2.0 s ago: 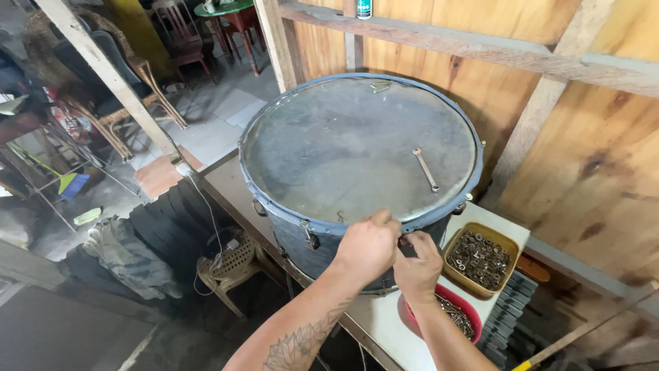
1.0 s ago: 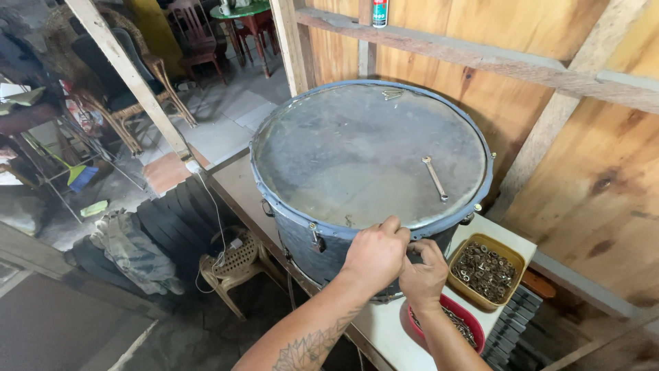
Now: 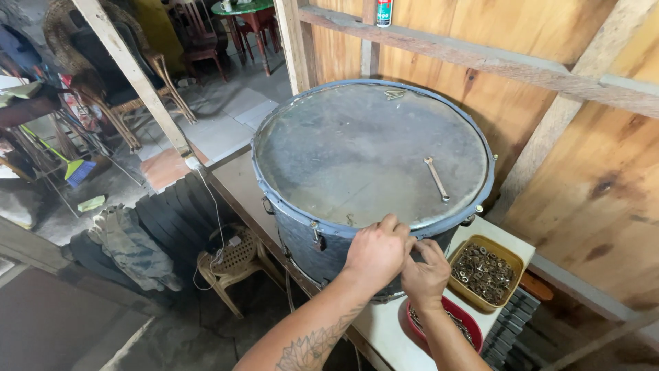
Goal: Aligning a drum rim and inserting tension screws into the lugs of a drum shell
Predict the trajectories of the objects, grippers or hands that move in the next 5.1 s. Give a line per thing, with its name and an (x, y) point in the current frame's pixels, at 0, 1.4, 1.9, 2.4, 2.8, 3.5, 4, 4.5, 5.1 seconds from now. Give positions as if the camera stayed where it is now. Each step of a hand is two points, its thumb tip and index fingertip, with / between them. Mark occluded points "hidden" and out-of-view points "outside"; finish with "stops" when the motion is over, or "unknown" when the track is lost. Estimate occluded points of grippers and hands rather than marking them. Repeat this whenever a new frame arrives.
left hand: (410, 238)/(400, 237) (415, 243)/(397, 236) (407, 252)/(408, 237) (408, 248)/(406, 243) (406, 238)/(398, 241) (405, 247)/(403, 242) (403, 247)/(402, 244) (404, 248)/(402, 240) (380, 238)/(376, 226)

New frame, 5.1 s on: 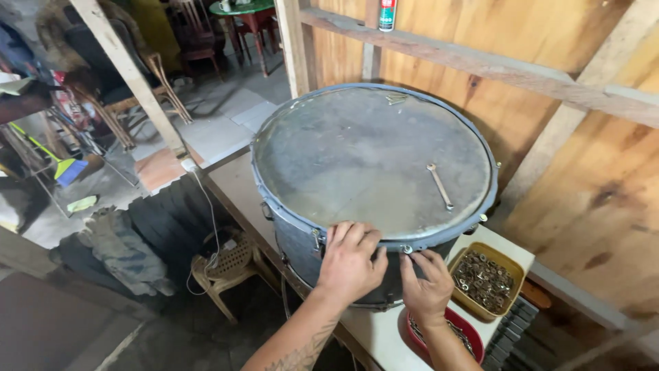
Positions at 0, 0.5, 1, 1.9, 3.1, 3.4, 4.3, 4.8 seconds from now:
red tub of tension screws: (449, 334) (449, 334) (449, 334) (445, 334) (426, 332) (426, 339) (423, 339) (420, 339)
left hand: (385, 248)/(380, 235) (385, 255)/(382, 234) (369, 249)/(364, 232) (423, 362)/(404, 360) (457, 368)/(450, 356) (419, 357)/(410, 343) (426, 364)/(405, 370) (398, 348)/(394, 347)
right hand: (405, 256)/(410, 252) (405, 253)/(410, 253) (404, 253)/(411, 253) (479, 334)/(485, 329) (448, 367)/outside (449, 352)/(458, 364) (446, 342)/(450, 341) (446, 342)/(448, 340)

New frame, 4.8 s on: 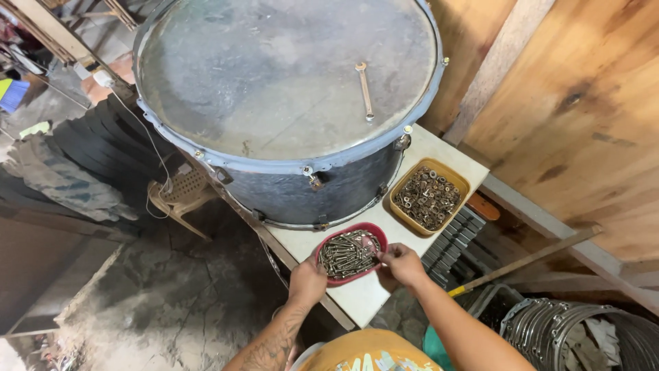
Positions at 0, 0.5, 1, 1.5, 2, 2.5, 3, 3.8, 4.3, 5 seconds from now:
red tub of tension screws: (350, 255) (353, 255) (361, 255) (348, 252) (337, 241) (305, 275) (321, 249) (315, 260) (306, 272) (344, 266)
left hand: (322, 264)/(322, 263) (320, 255)/(321, 258) (319, 246)/(316, 233) (367, 281)/(353, 244) (286, 259)/(275, 241) (283, 230)/(299, 220) (319, 261)/(324, 230) (301, 234)/(302, 235) (300, 251)/(303, 247) (252, 237)/(255, 234)
right hand: (376, 256)/(380, 254) (380, 263)/(385, 246) (391, 248)/(385, 237) (385, 248)/(372, 243) (376, 244)/(362, 227) (319, 287)/(306, 260) (326, 276)/(319, 250) (322, 277)/(322, 243) (312, 286)/(309, 256) (352, 270)/(352, 264)

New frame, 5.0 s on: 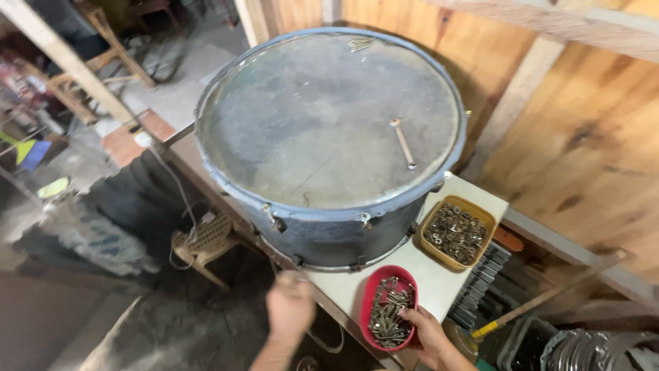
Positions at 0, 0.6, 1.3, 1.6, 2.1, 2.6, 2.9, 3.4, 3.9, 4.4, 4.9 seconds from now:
large blue drum with rim: (329, 142) (326, 144) (307, 146) (307, 144) (308, 145) (303, 139) (314, 138) stops
red tub of tension screws: (389, 308) (400, 296) stops
left hand: (304, 285)/(306, 282) (212, 202)/(222, 199) (222, 236)/(228, 237) (253, 246)/(256, 250) (299, 263)/(302, 265) (325, 273)/(329, 276) (335, 270)/(337, 273) (349, 283)/(350, 287) (330, 293)/(328, 297) (313, 300)/(313, 296) (295, 306)/(295, 301)
right hand: (401, 312)/(397, 306) (403, 271)/(423, 257) (364, 228)/(409, 186) (389, 207)/(420, 176) (412, 192)/(419, 183) (476, 207)/(476, 204) (479, 264)/(481, 250) (457, 283)/(467, 255) (432, 289)/(430, 280) (411, 284)/(408, 277) (401, 287)/(404, 287)

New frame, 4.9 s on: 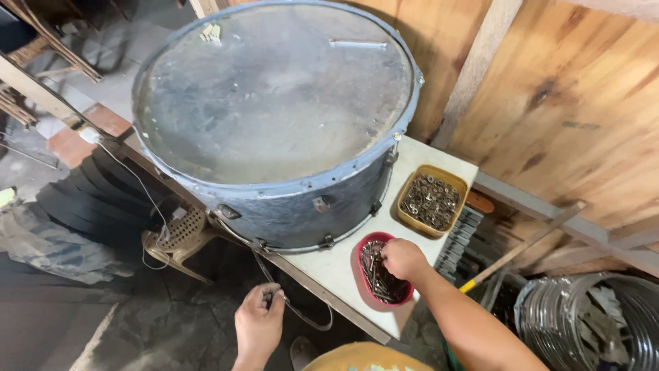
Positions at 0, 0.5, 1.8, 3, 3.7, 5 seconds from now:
metal tension screw: hidden (382, 239) (324, 262) (289, 225) (257, 175) hidden
left hand: (278, 293)/(279, 289) (326, 269)/(326, 262) (325, 287)/(326, 264) (286, 240)/(290, 226) (250, 190)/(251, 175) (320, 181)/(312, 191)
right hand: (385, 262)/(387, 260) (383, 241)/(374, 239) (326, 270)/(326, 274) (329, 190)/(331, 163) (322, 191)/(327, 171) (324, 189)/(333, 178)

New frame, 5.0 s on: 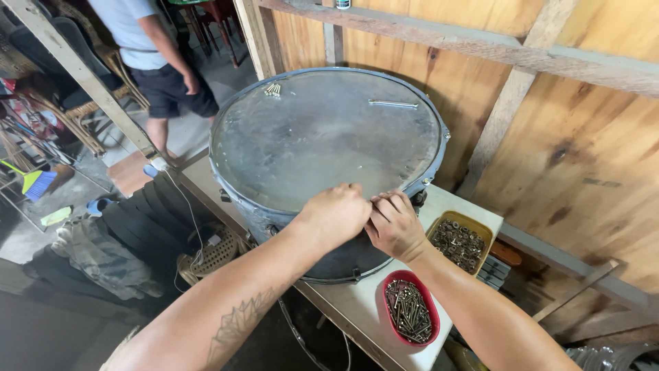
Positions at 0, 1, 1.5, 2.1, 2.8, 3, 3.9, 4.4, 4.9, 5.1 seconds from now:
large blue drum with rim: (327, 164) (333, 165) (333, 165) (333, 169) (334, 167) (334, 166) (332, 164) (317, 161) (307, 156) (306, 154)
left hand: (357, 208)/(349, 216) (357, 208)/(343, 208) (359, 219)/(345, 216) (349, 236)/(350, 219) (334, 231)/(328, 213) (334, 226)/(320, 216) (336, 224)/(328, 210) (318, 224)/(314, 206) (321, 222)/(314, 205) (319, 211)/(310, 193)
right hand: (359, 215)/(368, 207) (358, 219)/(363, 202) (359, 218)/(363, 202) (361, 220)/(362, 202) (365, 219)/(367, 203) (365, 220)/(368, 206) (367, 233)/(369, 225) (352, 227)/(358, 222) (357, 223)/(359, 221) (357, 222)/(357, 219)

